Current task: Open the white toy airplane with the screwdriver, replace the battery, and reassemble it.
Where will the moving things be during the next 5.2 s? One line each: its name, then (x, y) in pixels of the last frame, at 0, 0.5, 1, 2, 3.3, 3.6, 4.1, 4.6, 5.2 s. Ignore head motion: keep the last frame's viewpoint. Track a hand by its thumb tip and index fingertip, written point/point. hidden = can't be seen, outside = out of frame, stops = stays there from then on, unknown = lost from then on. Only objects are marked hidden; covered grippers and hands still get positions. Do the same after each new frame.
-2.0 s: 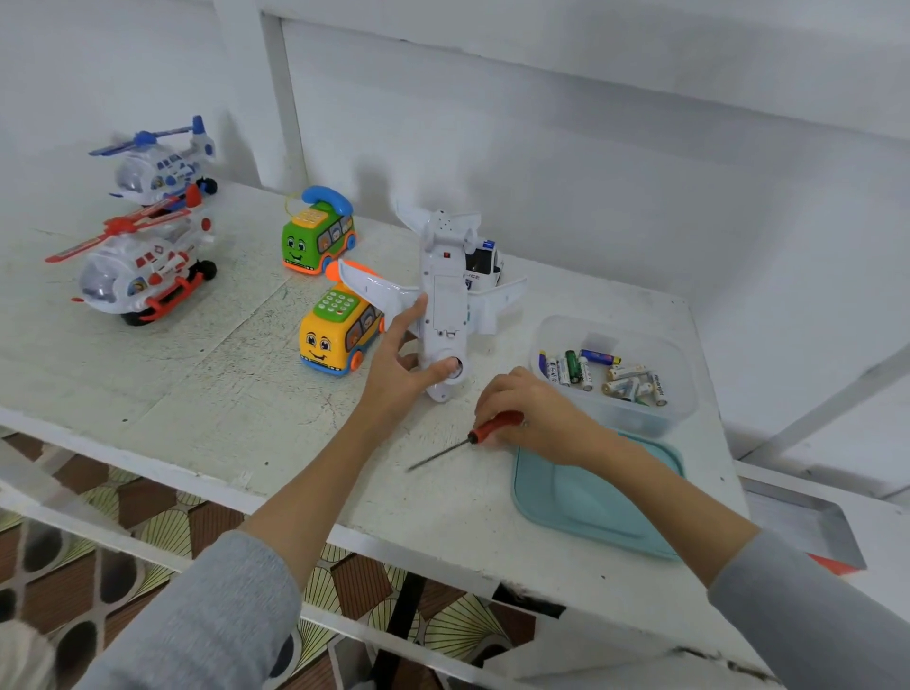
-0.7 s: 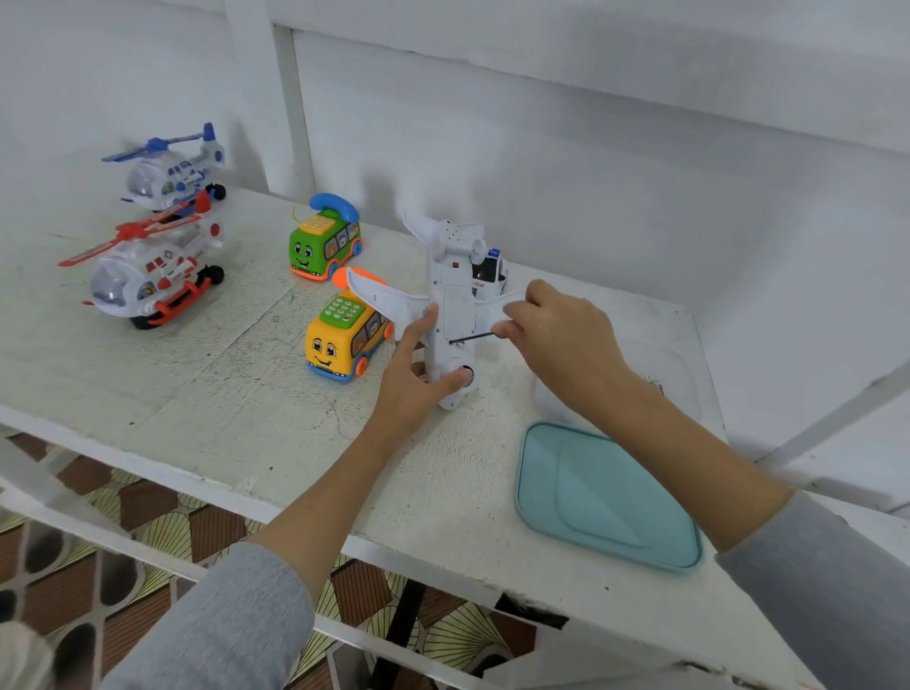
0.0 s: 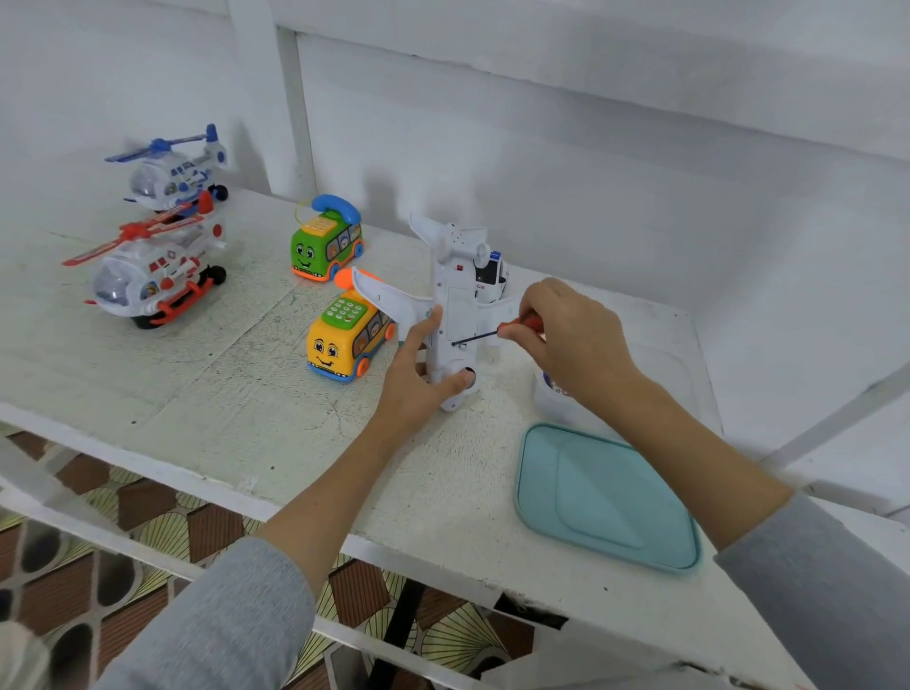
white toy airplane: (454, 312) (457, 309) (457, 311) (457, 312) (457, 312) (458, 312) (460, 312) (465, 305) (395, 216)
red-handled screwdriver: (505, 330) (514, 332) (511, 336) (512, 327) (517, 346) (520, 351) (514, 344) (531, 347) (458, 419)
left hand: (477, 368)/(447, 300) (475, 370)/(443, 303) (475, 370)/(443, 302) (476, 369)/(444, 301) (477, 371)/(447, 302) (480, 370)/(449, 301) (479, 372)/(451, 304) (480, 368)/(455, 301) (416, 291)/(377, 212)
right hand: (503, 317)/(527, 311) (513, 330)/(529, 311) (513, 326)/(535, 322) (516, 328)/(527, 310) (524, 354)/(530, 343) (519, 345)/(536, 350) (508, 336)/(531, 339) (533, 342)/(543, 350) (465, 415)/(459, 409)

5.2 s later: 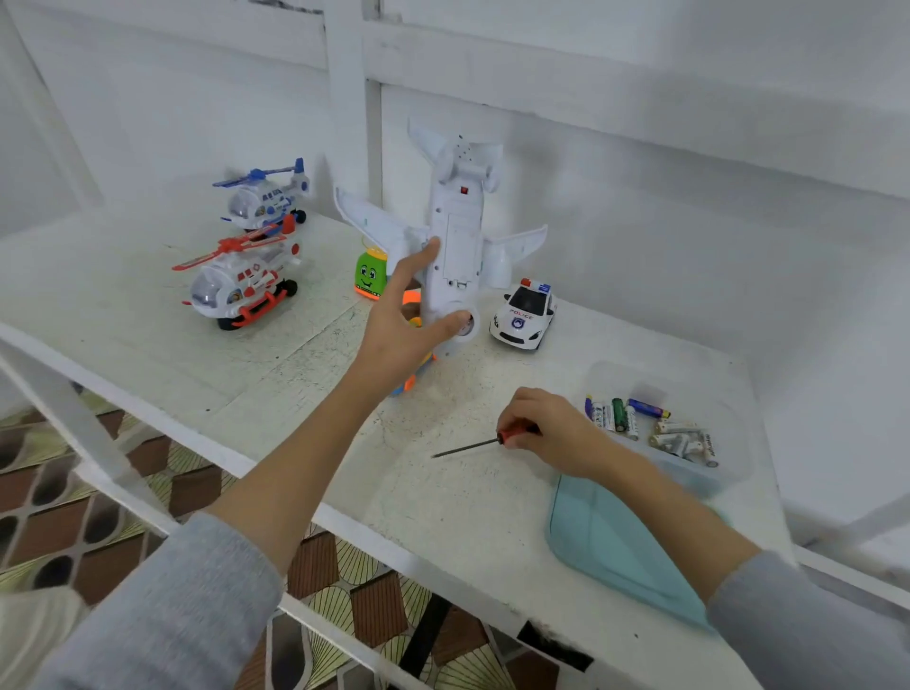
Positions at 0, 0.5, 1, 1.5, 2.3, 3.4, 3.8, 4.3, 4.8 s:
white toy airplane: (456, 245) (451, 250) (480, 234) (449, 235) (214, 173) (199, 262) (193, 257) (178, 239) (178, 239)
left hand: (469, 314)/(441, 241) (445, 310)/(426, 246) (429, 279)/(381, 193) (389, 277)/(341, 189) (12, 153)/(65, 147) (72, 237)/(77, 198) (56, 217)/(63, 188) (118, 162)/(127, 133) (396, 287)/(409, 248)
right hand: (504, 438)/(498, 432) (499, 453)/(491, 432) (508, 273)/(493, 257) (366, 164)/(341, 125) (115, 118)/(96, 105) (143, 238)/(146, 222) (138, 238)/(146, 211) (180, 184)/(195, 157) (470, 336)/(454, 318)

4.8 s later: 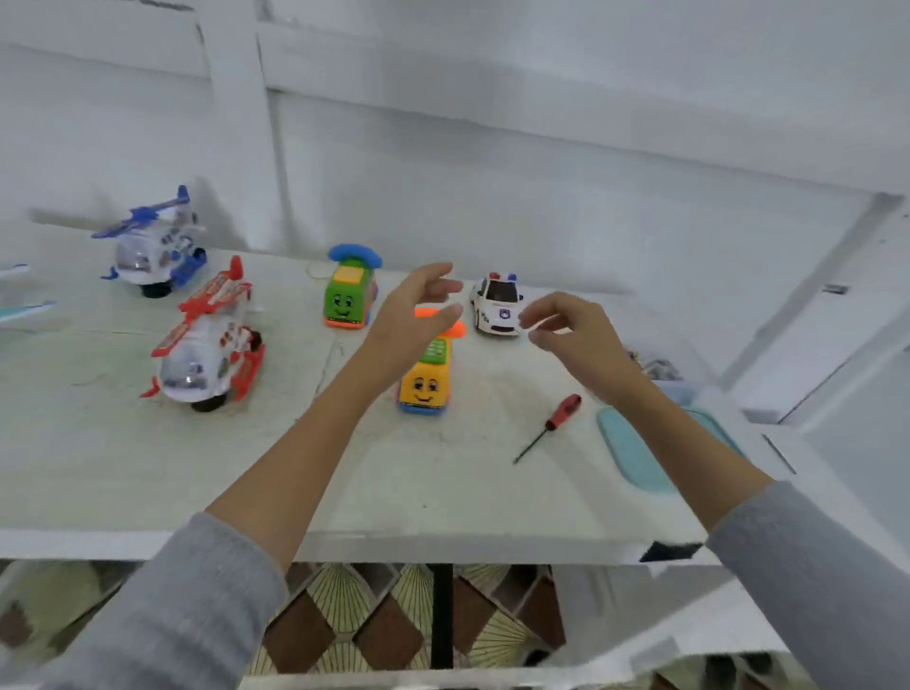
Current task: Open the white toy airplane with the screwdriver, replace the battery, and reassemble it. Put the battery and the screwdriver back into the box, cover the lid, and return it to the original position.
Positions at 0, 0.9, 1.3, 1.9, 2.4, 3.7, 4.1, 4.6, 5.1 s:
red-handled screwdriver: (550, 425) (602, 344) (669, 360) (691, 362) (691, 362) (670, 355) (663, 362) (669, 366) hidden
teal plastic lid: (661, 450) (661, 450) (661, 450) (665, 445) (692, 421) (577, 292) (587, 274) (642, 316) (632, 352)
left hand: (452, 307)/(448, 267) (532, 336)/(530, 308) (597, 375)/(596, 349) (634, 455)/(607, 416) (614, 439)/(620, 409) (539, 296)/(527, 294) (548, 278)/(539, 275) (597, 307)/(590, 302) (590, 348)/(584, 341)
right hand: (535, 334)/(522, 321) (611, 344)/(603, 340) (681, 360)/(669, 358) (760, 449)/(730, 435) (793, 450)/(783, 419) (665, 363)/(667, 356) (658, 369)/(657, 363) (710, 319)/(704, 313) (705, 349)/(691, 355)

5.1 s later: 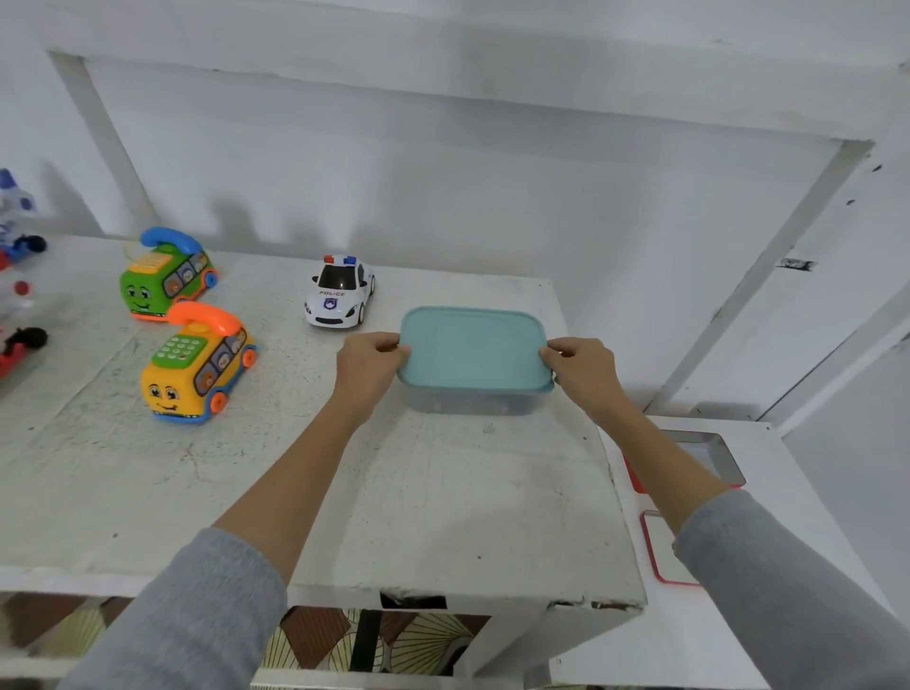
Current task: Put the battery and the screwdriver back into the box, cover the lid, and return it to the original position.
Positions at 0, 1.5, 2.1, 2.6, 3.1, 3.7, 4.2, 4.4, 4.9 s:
teal plastic lid: (475, 349) (472, 351) (472, 349) (516, 340) (793, 358) (897, 384) (783, 409) (757, 425) (743, 433)
clear plastic battery box: (475, 387) (473, 388) (473, 387) (511, 381) (747, 390) (813, 423) (727, 451) (708, 466) hidden
left hand: (402, 346)/(404, 337) (411, 335)/(417, 316) (416, 340)/(418, 314) (449, 329)/(452, 300) (666, 341)/(658, 312) (749, 397)/(729, 364) (685, 435)/(664, 403) (667, 451)/(649, 420) (654, 464)/(637, 431)
right hand: (549, 346)/(540, 353) (522, 334)/(523, 322) (541, 338)/(525, 327) (585, 339)/(574, 321) (808, 343)/(790, 326) (845, 390)/(832, 374) (754, 435)/(743, 413) (737, 452)/(726, 431) (723, 461)/(714, 440)

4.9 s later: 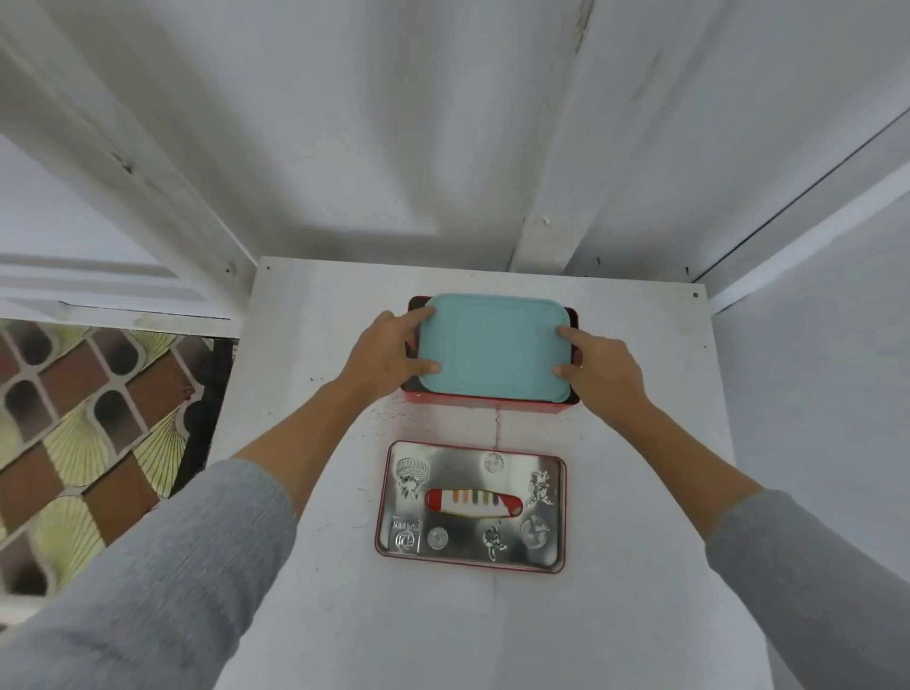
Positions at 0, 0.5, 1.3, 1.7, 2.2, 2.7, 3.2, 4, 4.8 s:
teal plastic lid: (495, 347) (488, 341) (467, 374) (467, 374) (467, 374) (467, 374) (467, 374) hidden hidden
red decorated tin lid: (472, 505) (472, 505) (472, 505) (472, 505) (472, 484) (497, 375) (498, 371) (490, 349) (491, 344)
left hand: (437, 363)/(427, 304) (436, 363)/(428, 307) (391, 376)/(386, 335) (370, 479)/(369, 448) (355, 478)/(380, 458) (362, 395)/(361, 400) (402, 390)/(397, 385) (430, 338)/(413, 296) (433, 350)/(411, 301)
right hand: (557, 362)/(560, 322) (547, 378)/(552, 320) (587, 393)/(592, 356) (574, 497)/(571, 484) (596, 513)/(563, 471) (607, 389)/(605, 385) (582, 383)/(589, 372) (547, 334)/(571, 303) (543, 333)/(564, 296)

